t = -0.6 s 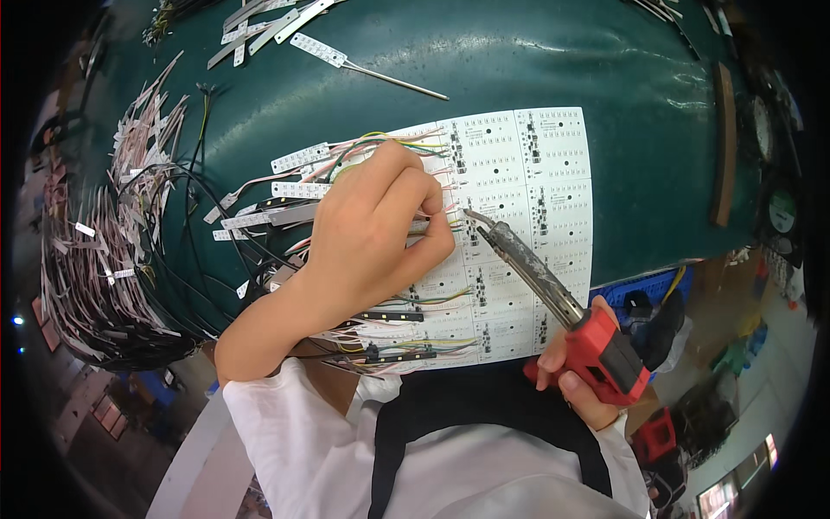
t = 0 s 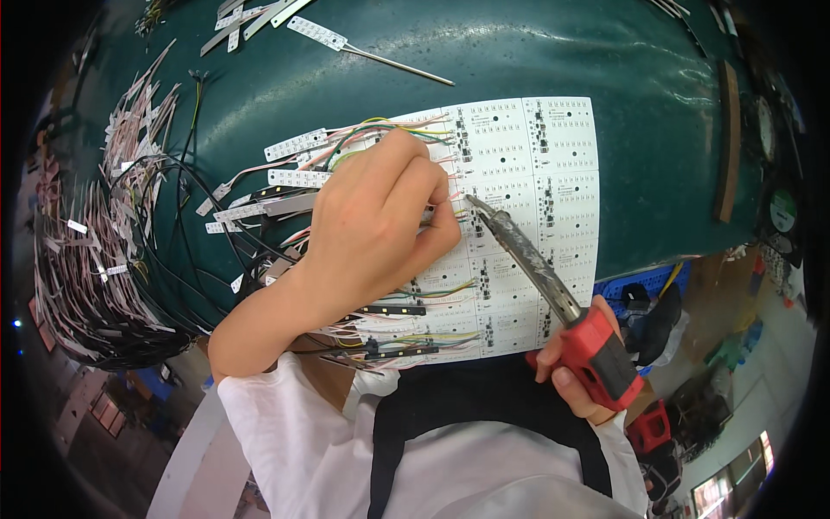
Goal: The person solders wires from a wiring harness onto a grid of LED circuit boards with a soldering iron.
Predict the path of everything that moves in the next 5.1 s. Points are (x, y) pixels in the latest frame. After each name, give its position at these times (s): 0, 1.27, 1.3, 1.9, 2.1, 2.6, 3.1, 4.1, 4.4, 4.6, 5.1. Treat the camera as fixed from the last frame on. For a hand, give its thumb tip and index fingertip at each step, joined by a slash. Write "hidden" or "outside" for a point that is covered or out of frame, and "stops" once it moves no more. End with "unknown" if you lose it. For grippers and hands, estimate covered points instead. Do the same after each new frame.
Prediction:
red soldering gun: (577, 327) (593, 325) (590, 322) (712, 292) (772, 245) (662, 285) (623, 261) (646, 327) (602, 344) (580, 343) (566, 343)
white LED strip with pink wires: (336, 43) (336, 43) (336, 43) (336, 43) (336, 43) (336, 43) (336, 43) (306, 29) (323, 172) (340, 170) (336, 168)
white LED strip with pink wires: (306, 179) (301, 177) (299, 177) (295, 180) (295, 176) (302, 175) (302, 177) (317, 232) stops
left hand: (424, 198)/(428, 191) (434, 200)/(426, 195) (433, 199)/(426, 195) (429, 199)/(426, 195) (433, 201)/(428, 194) (433, 197)/(428, 191) (434, 200)/(427, 196) (419, 59)/(420, 49) (441, 238)/(438, 223) (446, 246)/(439, 236) (446, 245)/(439, 241)
right hand: (552, 372)/(580, 298) (584, 374)/(609, 280) (569, 372)/(590, 283) (689, 349)/(713, 272) (747, 242)/(791, 230) (671, 356)/(665, 239) (628, 318)/(617, 226) (633, 381)/(654, 280) (588, 392)/(620, 297) (561, 385)/(587, 307) (546, 376)/(566, 316)

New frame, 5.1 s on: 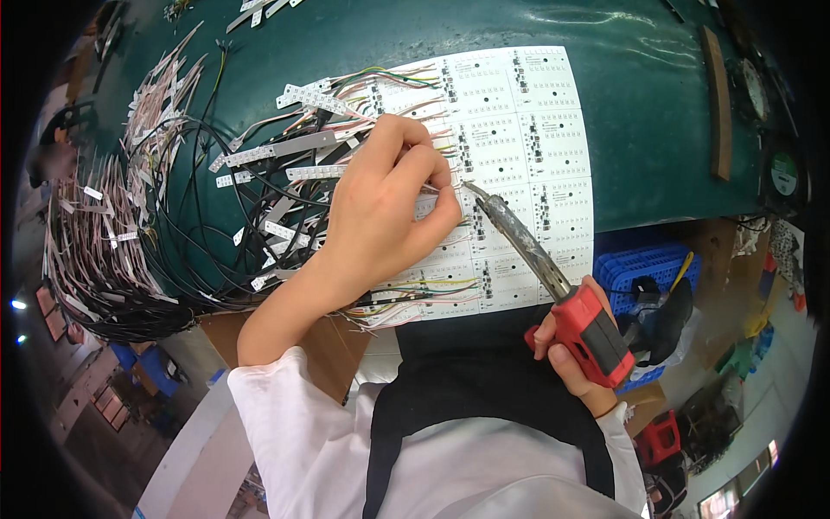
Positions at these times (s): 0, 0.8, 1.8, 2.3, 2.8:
red soldering gun: (571, 306) (564, 301) (658, 246) (731, 203) (724, 189)
white LED strip with pink wires: (337, 106) (329, 104) (347, 64) stops
left hand: (441, 191)/(432, 183) (442, 188)/(433, 182) (433, 170)/(441, 156) outside unknown
right hand: (550, 343)/(569, 278) (549, 340)/(567, 276) (645, 304)/(656, 204) (716, 254)/(729, 171) (715, 236)/(719, 151)

